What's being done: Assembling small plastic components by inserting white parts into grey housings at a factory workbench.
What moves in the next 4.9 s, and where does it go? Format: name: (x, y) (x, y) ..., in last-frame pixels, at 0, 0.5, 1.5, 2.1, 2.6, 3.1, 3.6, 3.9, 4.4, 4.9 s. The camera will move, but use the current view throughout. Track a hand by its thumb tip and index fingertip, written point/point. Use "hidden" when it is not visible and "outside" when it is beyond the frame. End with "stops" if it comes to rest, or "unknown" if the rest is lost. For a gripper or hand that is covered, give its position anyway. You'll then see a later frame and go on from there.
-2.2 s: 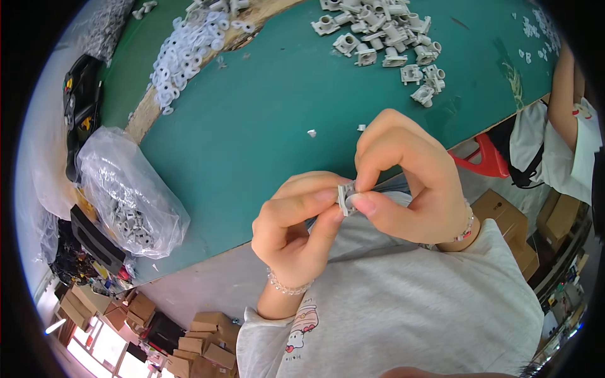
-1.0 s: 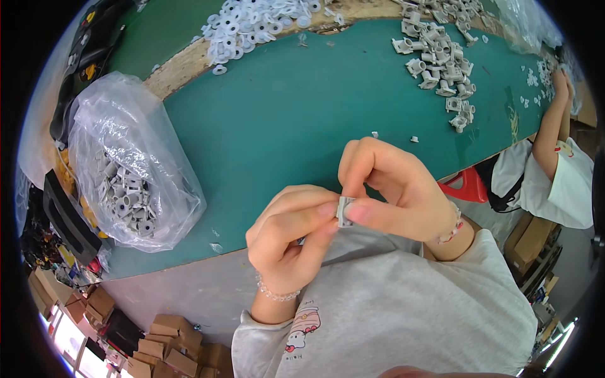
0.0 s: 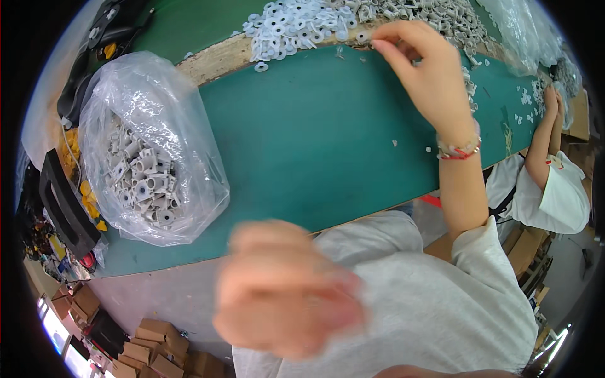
grey plastic housing: hidden hidden (455, 144) (440, 152) (431, 170) (421, 183) (376, 192) (366, 198) (333, 213) (329, 217)
white plastic washer: hidden (489, 112) (478, 133) (450, 156) (433, 170) (420, 185) hidden hidden hidden hidden
left hand: (310, 301)/(310, 298) (469, 373)/(458, 366) (446, 152)/(459, 131) (420, 164)/(432, 125) (416, 177)/(427, 165) (406, 189)/(412, 172) (373, 194)/(359, 196) (364, 206)/(365, 204) (341, 210)/(335, 210) (337, 219)/(332, 221)
right hand: (386, 45)/(385, 35) (494, 115)/(492, 109) (479, 135)/(484, 129) (450, 159)/(455, 153) (436, 170)/(429, 144) (413, 203)/(412, 162) (372, 208)/(372, 173) (345, 239)/(340, 180) (340, 229)/(324, 196) (342, 230)/(328, 199)

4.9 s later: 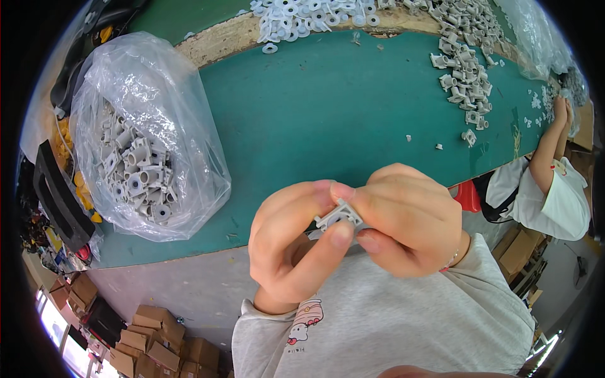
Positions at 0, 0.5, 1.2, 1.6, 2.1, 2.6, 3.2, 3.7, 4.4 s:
grey plastic housing: (339, 216) (335, 228) (346, 212) (345, 213) (118, 229) hidden hidden hidden hidden
grey plastic housing: (469, 138) (469, 138) (469, 138) (469, 138) (469, 138) (469, 138) (469, 138) (458, 138) (433, 158)
white plastic washer: hidden (336, 230) (342, 220) (346, 215) (118, 231) hidden hidden hidden hidden
white plastic washer: hidden hidden hidden hidden hidden (373, 11) (493, 139) (496, 145) (445, 160)
left hand: (347, 217)/(344, 221) (341, 222)/(322, 238) (367, 203)/(343, 217) (370, 205)/(334, 216) (142, 204)/(85, 239) (182, 183)/(153, 170) (436, 164)/(450, 150) (449, 148)/(466, 126) (416, 168)/(435, 144)
right hand: (352, 229)/(340, 198) (358, 237)/(330, 195) (353, 220)/(341, 195) (365, 221)/(336, 190) (396, 56)/(392, 29) (391, 21)/(391, 13) (490, 143)/(496, 135) (496, 148)/(500, 140) (448, 166)/(449, 156)

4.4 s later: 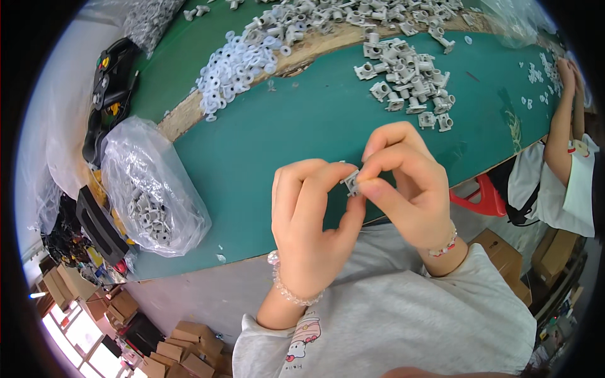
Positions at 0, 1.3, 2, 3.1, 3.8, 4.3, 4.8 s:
grey plastic housing: (353, 182) (317, 184) (317, 198) hidden hidden hidden hidden
grey plastic housing: hidden hidden hidden hidden (381, 86) (418, 135) (409, 159)
white plastic washer: hidden hidden hidden (242, 85) (478, 117) (440, 161) (417, 163)
left hand: (348, 193)/(348, 168) (330, 197)/(312, 176) (330, 214)/(315, 187) (143, 222)/(118, 214) (378, 112)/(385, 96) (412, 148)/(404, 132) (400, 184)/(394, 165)
right hand: (364, 189)/(364, 179) (336, 183)/(329, 172) (360, 206)/(328, 197) (258, 75)/(254, 72) (477, 129)/(479, 109) (443, 164)/(450, 148) (412, 172)/(429, 159)

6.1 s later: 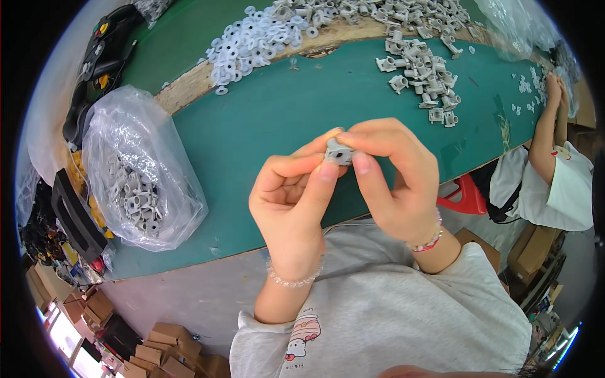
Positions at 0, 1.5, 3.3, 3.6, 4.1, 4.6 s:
grey plastic housing: hidden hidden (417, 141) (420, 136) (418, 141) (388, 135)
white plastic washer: hidden (314, 32) (453, 138) (452, 137) hidden hidden
left hand: (332, 168)/(321, 161) (114, 213)/(99, 198) (438, 147)/(437, 125) (438, 150)/(441, 134) (433, 154)/(434, 133) (395, 140)/(388, 123)
right hand: (362, 156)/(356, 138) (332, 35)/(328, 29) (452, 142)/(460, 132) (445, 146)/(458, 130) (448, 143)/(444, 110) (414, 136)/(414, 119)

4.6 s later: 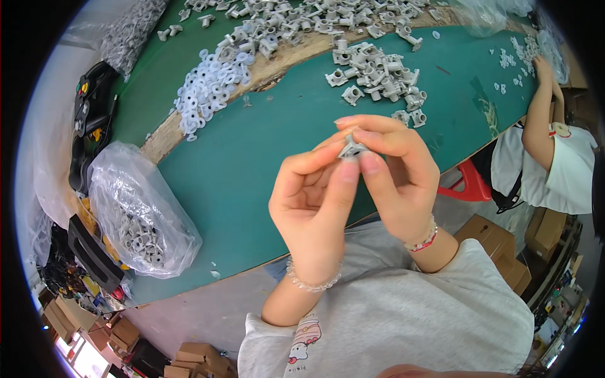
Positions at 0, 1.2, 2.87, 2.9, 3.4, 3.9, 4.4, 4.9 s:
grey plastic housing: (352, 148) (321, 188) (253, 265) stops
grey plastic housing: hidden hidden hidden hidden (366, 173) (299, 220) (288, 248) (291, 257)
white plastic washer: hidden hidden (426, 111) (426, 113) (367, 174) (305, 218) (292, 248) (297, 253)
left hand: (338, 164)/(330, 147) (285, 211)/(266, 196) (399, 129)/(403, 110) (397, 129)/(401, 111) (364, 154)/(369, 141) (286, 232)/(283, 200) (275, 254)/(275, 236) (283, 266)/(283, 249)
right hand: (360, 154)/(354, 138) (298, 209)/(281, 187) (431, 114)/(431, 104) (431, 115)/(432, 105) (366, 178)/(369, 166) (310, 221)/(304, 214) (299, 251)/(287, 241) (291, 266)/(276, 226)

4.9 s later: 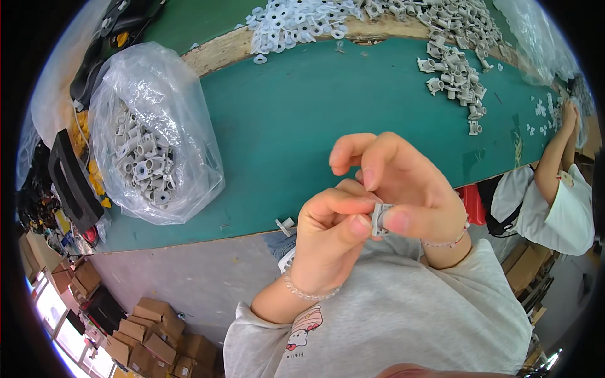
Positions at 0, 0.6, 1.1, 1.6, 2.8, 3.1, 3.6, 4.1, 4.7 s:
clear plastic bag of grey parts: (156, 135) (156, 135) (156, 135) (156, 135) (156, 135) (163, 130) (163, 141) (195, 145) (160, 128)
grey plastic housing: (285, 226) (285, 226) (285, 226) (285, 226) (228, 179) (218, 171) hidden hidden hidden
grey plastic housing: (380, 219) (389, 219) (382, 213) (375, 234) hidden hidden hidden hidden hidden
left hand: (359, 229)/(365, 208) (357, 213)/(374, 201) (359, 205)/(376, 189) (351, 225)/(371, 203) (202, 209)/(176, 203) (192, 211)/(183, 213) (155, 225)/(137, 231) (109, 180)/(107, 171) (70, 181)/(71, 172)
right hand: (386, 228)/(375, 179) (384, 255)/(370, 184) (382, 218)/(365, 196) (380, 220)/(356, 208) (150, 171)/(126, 165) (217, 180)/(184, 177) (185, 183)/(165, 182) (256, 210)/(238, 209) (209, 170)/(206, 183)

